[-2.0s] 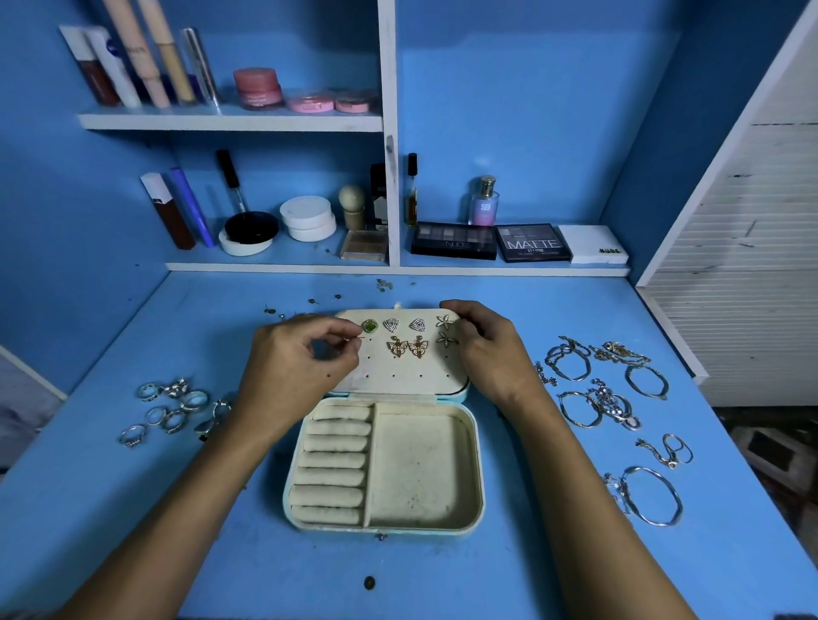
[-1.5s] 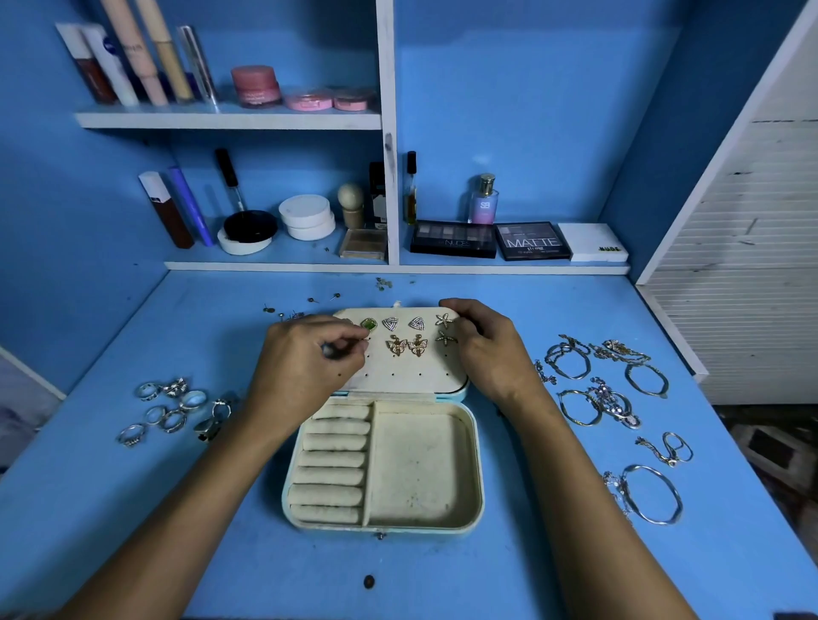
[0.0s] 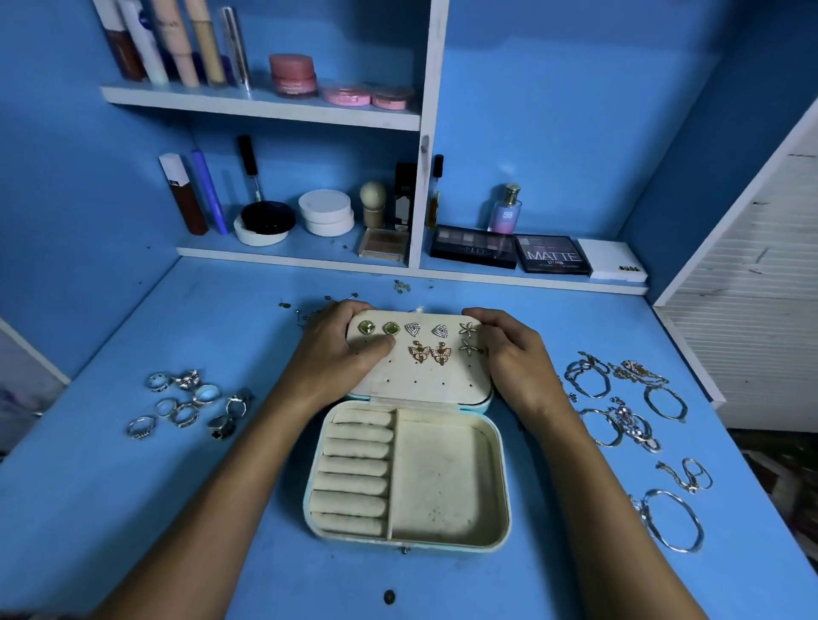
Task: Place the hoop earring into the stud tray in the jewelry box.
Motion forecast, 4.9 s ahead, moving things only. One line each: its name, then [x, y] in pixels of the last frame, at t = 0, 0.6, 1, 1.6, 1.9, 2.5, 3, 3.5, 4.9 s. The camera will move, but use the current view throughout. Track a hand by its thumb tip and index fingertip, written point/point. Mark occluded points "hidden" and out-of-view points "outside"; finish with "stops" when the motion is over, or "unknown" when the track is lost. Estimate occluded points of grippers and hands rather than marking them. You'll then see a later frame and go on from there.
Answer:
cream perforated stud earring panel: [417, 357] [417, 357] [417, 357] [417, 357] [416, 353] [417, 357] [424, 409] [423, 427] [418, 438]
left hand: [395, 337]/[378, 312] [387, 337]/[374, 308] [389, 337]/[373, 306] [388, 336]/[373, 305] [390, 334]/[377, 300] [387, 346]/[367, 310] [367, 401]/[359, 377] [360, 433]/[357, 404] [364, 429]/[345, 405]
right hand: [488, 328]/[461, 315] [432, 279]/[440, 294] [409, 286]/[411, 286] [421, 281]/[419, 288] [445, 284]/[453, 285] [462, 289]/[454, 282] [443, 326]/[431, 322] [403, 391]/[392, 366] [385, 413]/[380, 394]

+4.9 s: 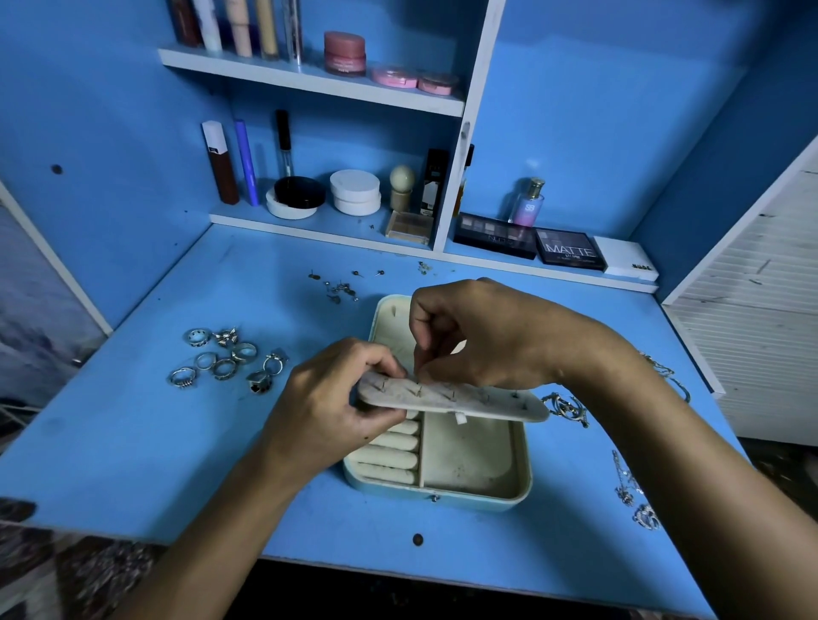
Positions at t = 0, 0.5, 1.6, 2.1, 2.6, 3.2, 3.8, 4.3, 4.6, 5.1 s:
cream perforated stud earring panel: [452, 399] [453, 398] [453, 384] [455, 334] [447, 320] [442, 326] stops
left hand: [403, 387]/[390, 363] [405, 388]/[390, 363] [401, 377]/[389, 357] [424, 334]/[406, 295] [420, 312]/[409, 265] [411, 309]/[394, 272] [383, 273]/[384, 261] [344, 255]/[350, 251] [337, 277]/[341, 274] [345, 297]/[347, 289]
right hand: [425, 374]/[425, 353] [425, 368]/[424, 353] [429, 350]/[433, 333] [537, 257]/[518, 272] [527, 264]/[494, 274] [519, 280]/[488, 290] stops

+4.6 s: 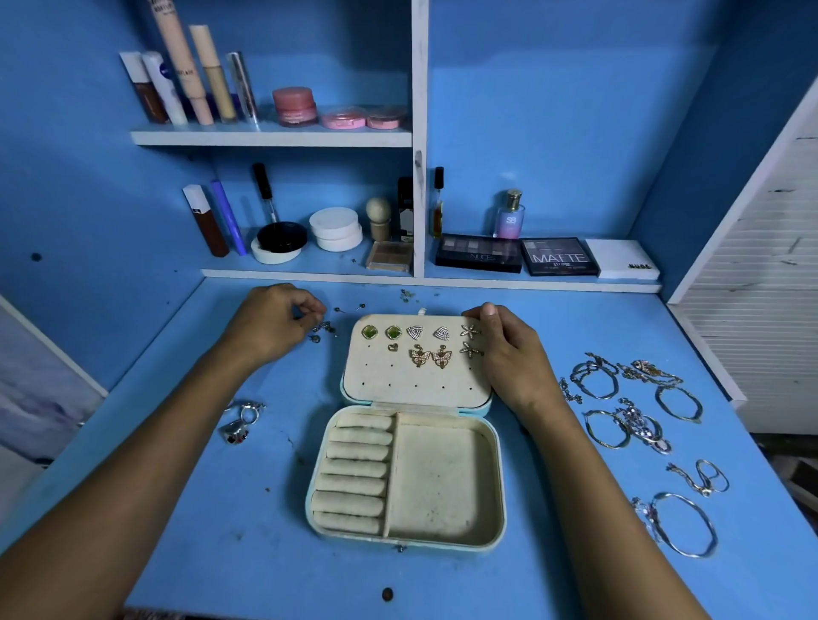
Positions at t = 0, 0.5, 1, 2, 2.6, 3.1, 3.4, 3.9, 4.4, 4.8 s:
small gold heart stud earring: hidden hidden [320, 337] [346, 336] [366, 349] [367, 350] [367, 350] [367, 348] hidden hidden
left hand: [315, 317]/[320, 313] [323, 335]/[324, 328] [319, 344]/[319, 333] [339, 339]/[350, 329] [364, 356]/[358, 340] [365, 357]/[361, 332] [363, 355]/[364, 332] [361, 333]/[357, 318] [364, 337]/[372, 317] [368, 341]/[370, 319]

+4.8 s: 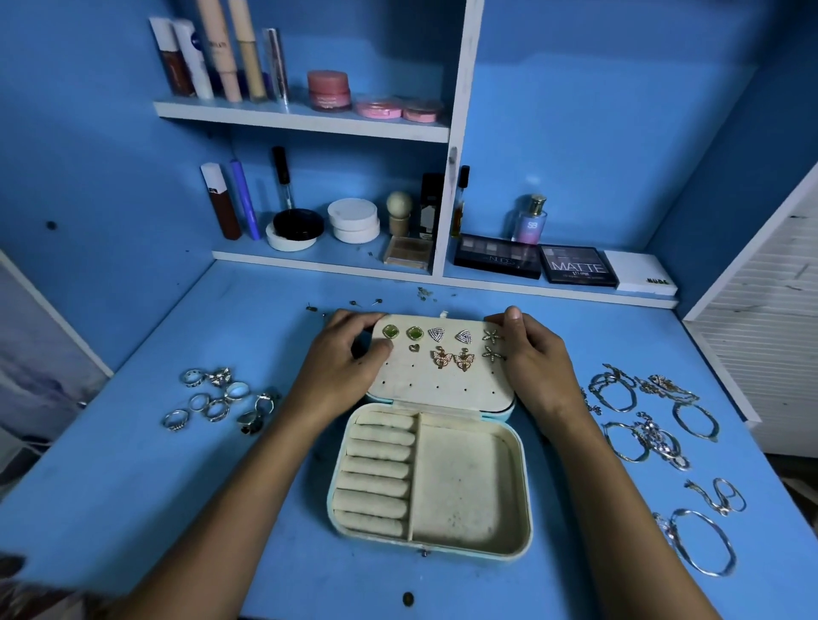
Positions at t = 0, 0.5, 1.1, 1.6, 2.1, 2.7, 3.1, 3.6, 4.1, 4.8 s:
cream perforated stud earring panel: [440, 363] [440, 363] [440, 363] [440, 363] [437, 355] [446, 399] [441, 425] [442, 432] stops
left hand: [389, 338]/[390, 315] [386, 341]/[390, 317] [385, 338]/[389, 314] [384, 338]/[388, 314] [387, 332]/[388, 298] [374, 392]/[358, 347] [344, 420]/[347, 393] [344, 425]/[348, 401] stops
right hand: [513, 305]/[483, 320] [469, 284]/[466, 308] [437, 299]/[439, 303] [443, 295]/[438, 304] [482, 284]/[487, 293] [486, 296]/[485, 306] [424, 351]/[425, 358] [379, 397]/[375, 404] [376, 403]/[370, 408] [374, 402]/[370, 406]

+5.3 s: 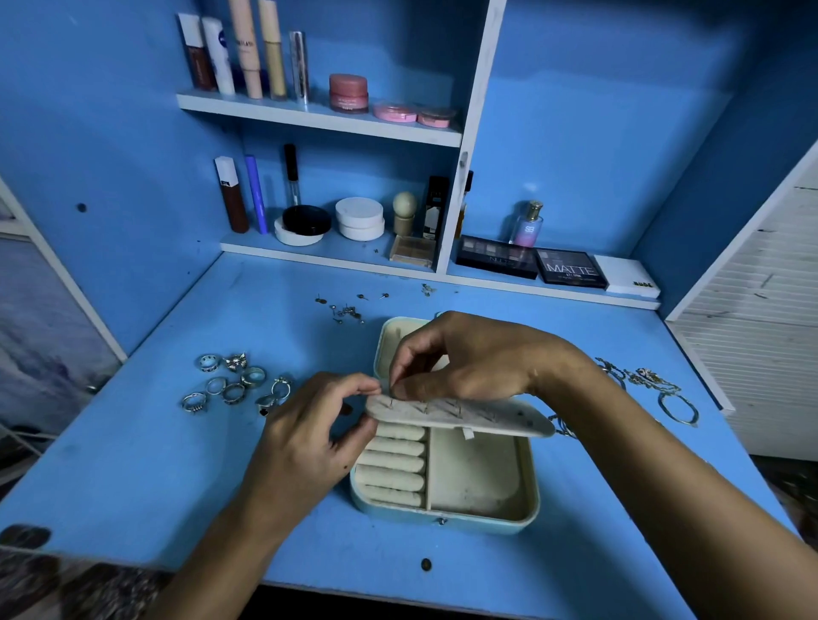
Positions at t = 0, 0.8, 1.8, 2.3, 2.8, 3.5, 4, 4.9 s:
cream perforated stud earring panel: [459, 414] [459, 413] [464, 370] [455, 341] [448, 349] stops
left hand: [371, 406]/[373, 379] [368, 401]/[371, 379] [392, 368]/[383, 347] [400, 328]/[394, 302] [393, 337]/[392, 309] [367, 313]/[373, 304] [341, 308]/[337, 304] [367, 307]/[371, 299]
right hand: [393, 387]/[390, 392] [390, 388]/[388, 395] [527, 267]/[501, 274] [543, 292]/[501, 297] [527, 301]/[495, 303] [529, 301]/[494, 311] stops

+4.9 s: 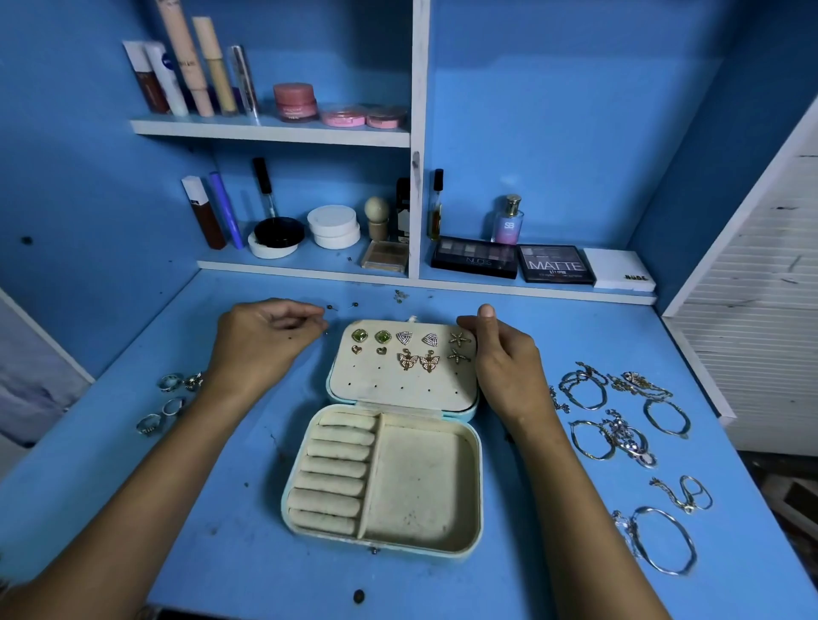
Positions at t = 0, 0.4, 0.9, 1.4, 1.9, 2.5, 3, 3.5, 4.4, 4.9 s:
tiny pale heart stud earring: [325, 327] [343, 344] [349, 356] [352, 364] [353, 367] [353, 367] hidden hidden hidden hidden
left hand: [319, 320]/[322, 311] [337, 344]/[340, 322] [348, 366]/[353, 350] [347, 371]/[349, 362] [347, 375]/[350, 365] [332, 334]/[341, 318] [358, 356]/[355, 327] [352, 360]/[351, 333] stops
right hand: [488, 305]/[456, 317] [488, 305]/[458, 317] [487, 305]/[457, 316] [486, 305]/[456, 316] [486, 305]/[458, 315] [487, 304]/[457, 316] [486, 305]/[458, 316] [477, 306]/[454, 321] [414, 294]/[408, 295] [421, 289]/[416, 299]

